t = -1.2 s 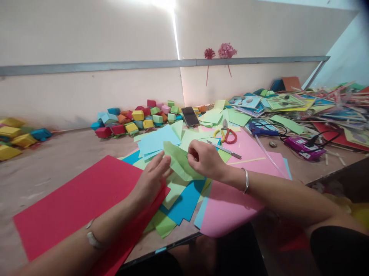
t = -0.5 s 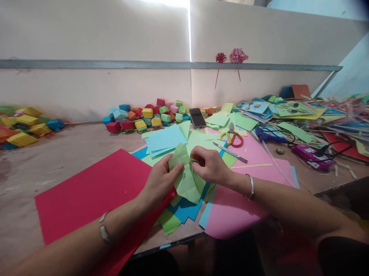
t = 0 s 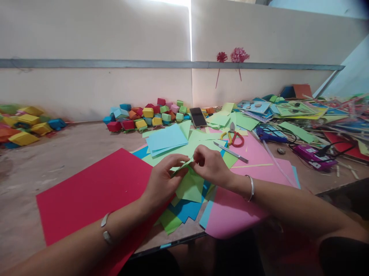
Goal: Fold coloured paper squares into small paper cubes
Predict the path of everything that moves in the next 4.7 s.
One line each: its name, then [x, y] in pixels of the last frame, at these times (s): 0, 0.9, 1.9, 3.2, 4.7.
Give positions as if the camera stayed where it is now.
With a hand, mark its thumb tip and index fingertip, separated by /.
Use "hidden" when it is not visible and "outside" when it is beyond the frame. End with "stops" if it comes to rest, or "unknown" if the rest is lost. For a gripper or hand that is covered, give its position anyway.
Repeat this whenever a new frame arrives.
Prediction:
light green folded paper: [187, 178] [190, 175] [195, 172] [195, 175] [193, 179]
left hand: [187, 167]/[190, 161] [188, 165]/[180, 163] [191, 166]/[189, 162] [191, 163]/[186, 159] [191, 169]/[190, 166]
right hand: [194, 163]/[194, 161] [196, 163]/[198, 162] [201, 157]/[196, 157] [197, 161]/[192, 161] [194, 165]/[194, 167]

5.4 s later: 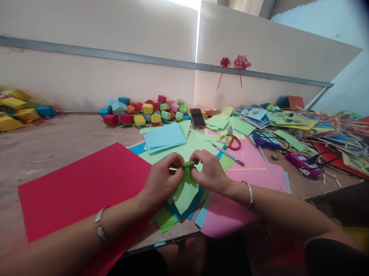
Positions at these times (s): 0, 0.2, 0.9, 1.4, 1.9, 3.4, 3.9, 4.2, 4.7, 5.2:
light green folded paper: [187, 184] [185, 183] [183, 184] [185, 186] [188, 192] [187, 188] [188, 187] [188, 187] [186, 188] [189, 190]
left hand: [187, 167]/[184, 169] [187, 167]/[185, 168] [187, 168]/[187, 167] [179, 172]/[180, 173] [176, 177]/[182, 178] [182, 170]/[184, 170] [185, 169]/[187, 171] [182, 166]/[187, 169] [180, 171]/[184, 171] [184, 173]/[184, 173]
right hand: [195, 168]/[192, 167] [189, 168]/[188, 166] [192, 165]/[188, 168] [191, 171]/[190, 168] [192, 176]/[186, 178] [189, 173]/[188, 171] [192, 171]/[189, 170] [192, 169]/[191, 169] [191, 170]/[192, 171] [191, 172]/[191, 172]

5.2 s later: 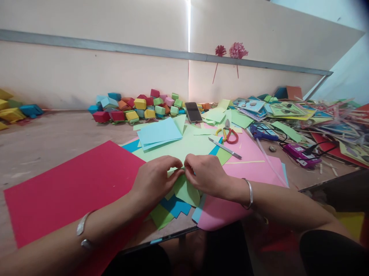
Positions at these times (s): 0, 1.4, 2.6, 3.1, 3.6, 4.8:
light green folded paper: [185, 186] [187, 188] [185, 145] [173, 152] [169, 155] [173, 160]
left hand: [179, 169]/[180, 169] [186, 156]/[192, 173] [178, 151]/[179, 148] [176, 160]/[176, 155] [176, 153]/[171, 155] [178, 159]/[180, 162]
right hand: [186, 168]/[187, 167] [191, 164]/[192, 172] [189, 151]/[195, 161] [181, 162]/[184, 155] [180, 163]/[180, 161] [180, 165]/[179, 161]

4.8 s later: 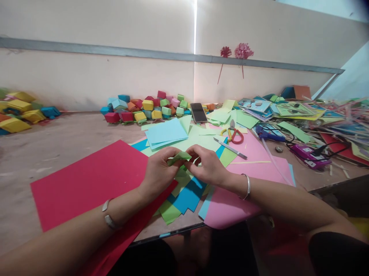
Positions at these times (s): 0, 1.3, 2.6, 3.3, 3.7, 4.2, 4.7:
light green folded paper: [180, 159] [177, 155] [177, 149] [179, 154] [177, 156] [181, 152] [181, 156]
left hand: [185, 158]/[186, 160] [183, 155]/[182, 155] [189, 159]/[187, 158] [187, 154]/[182, 152] [184, 151]/[176, 151] [187, 157]/[183, 152] [184, 160]/[184, 158]

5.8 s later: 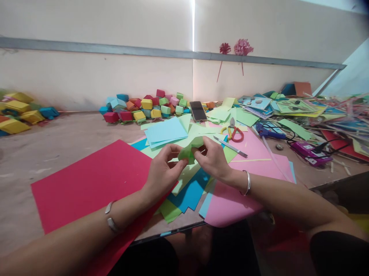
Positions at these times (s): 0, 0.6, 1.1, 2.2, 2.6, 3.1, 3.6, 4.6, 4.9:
light green folded paper: [190, 150] [193, 148] [194, 159] [190, 159] [190, 162] [191, 162] [191, 164] [191, 168] [189, 161]
left hand: [190, 158]/[184, 153] [190, 157]/[186, 150] [188, 153]/[184, 156] [186, 151]/[185, 153] [188, 152]/[187, 154] [190, 155]/[187, 155] [192, 156]/[195, 159] [193, 159]/[195, 162] [188, 153]/[193, 155]
right hand: [195, 149]/[196, 151] [190, 153]/[193, 155] [190, 153]/[185, 157] [205, 151]/[192, 156] [197, 156]/[195, 157] [192, 156]/[194, 161] [192, 157]/[188, 161] [191, 160]/[196, 166] [189, 153]/[184, 149]

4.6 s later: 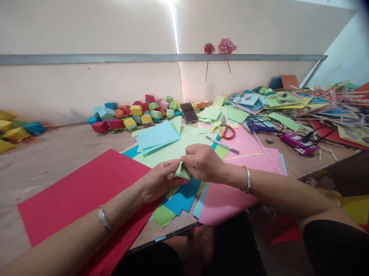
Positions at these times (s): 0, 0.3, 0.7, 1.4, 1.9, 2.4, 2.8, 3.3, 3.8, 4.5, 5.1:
light green folded paper: [183, 170] [181, 164] [177, 157] [177, 159] [179, 162] [183, 165] [185, 166] [186, 168] [187, 172] [187, 169] [184, 159]
left hand: [183, 161]/[186, 164] [179, 155]/[184, 157] [174, 151]/[179, 151] [176, 152]/[182, 152] [178, 153]/[183, 158] [182, 155]/[187, 163] [184, 158]/[189, 162] [187, 172]/[185, 175] [189, 175]/[184, 180] [186, 173]/[183, 174] [180, 162]/[181, 165]
right hand: [183, 162]/[188, 168] [180, 155]/[175, 152] [179, 160]/[183, 163] [182, 153]/[181, 155] [181, 157]/[179, 159] [189, 156]/[193, 162] [187, 157]/[193, 164] [188, 162]/[190, 167] [190, 167]/[191, 169] [191, 166]/[192, 169] [189, 160]/[182, 162]

